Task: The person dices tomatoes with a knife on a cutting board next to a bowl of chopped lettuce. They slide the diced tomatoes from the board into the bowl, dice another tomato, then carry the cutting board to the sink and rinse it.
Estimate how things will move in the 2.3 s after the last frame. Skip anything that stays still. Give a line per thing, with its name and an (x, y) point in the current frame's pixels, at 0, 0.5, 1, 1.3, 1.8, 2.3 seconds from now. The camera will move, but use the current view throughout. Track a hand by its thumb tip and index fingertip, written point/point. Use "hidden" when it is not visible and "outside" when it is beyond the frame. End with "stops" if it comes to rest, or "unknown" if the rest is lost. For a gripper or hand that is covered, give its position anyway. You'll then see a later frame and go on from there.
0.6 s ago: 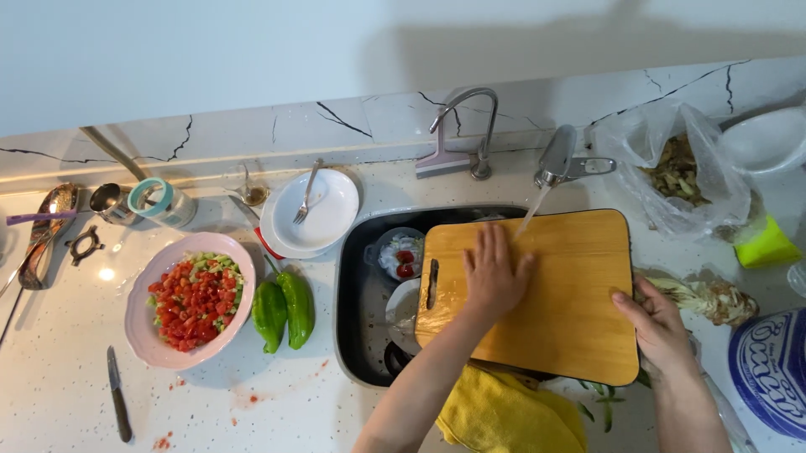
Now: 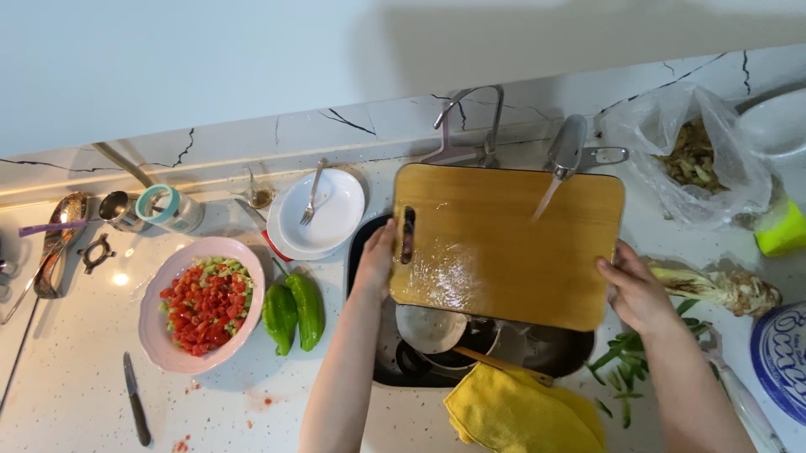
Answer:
wooden cutting board: (506, 245) (456, 251) (525, 245) (471, 222) (423, 234) (426, 326)
chrome faucet lever: (604, 156) (604, 156) (604, 156) (604, 156) (602, 145) (573, 181)
left hand: (390, 222)/(398, 225) (329, 289)/(339, 298) (411, 259)/(431, 267) (371, 227)/(387, 242) (334, 257)/(352, 274) (395, 392)/(381, 360)
right hand: (604, 258)/(600, 234) (548, 208)/(508, 219) (624, 226)/(602, 186) (572, 217)/(563, 190) (571, 193)/(598, 154) (482, 342)/(455, 327)

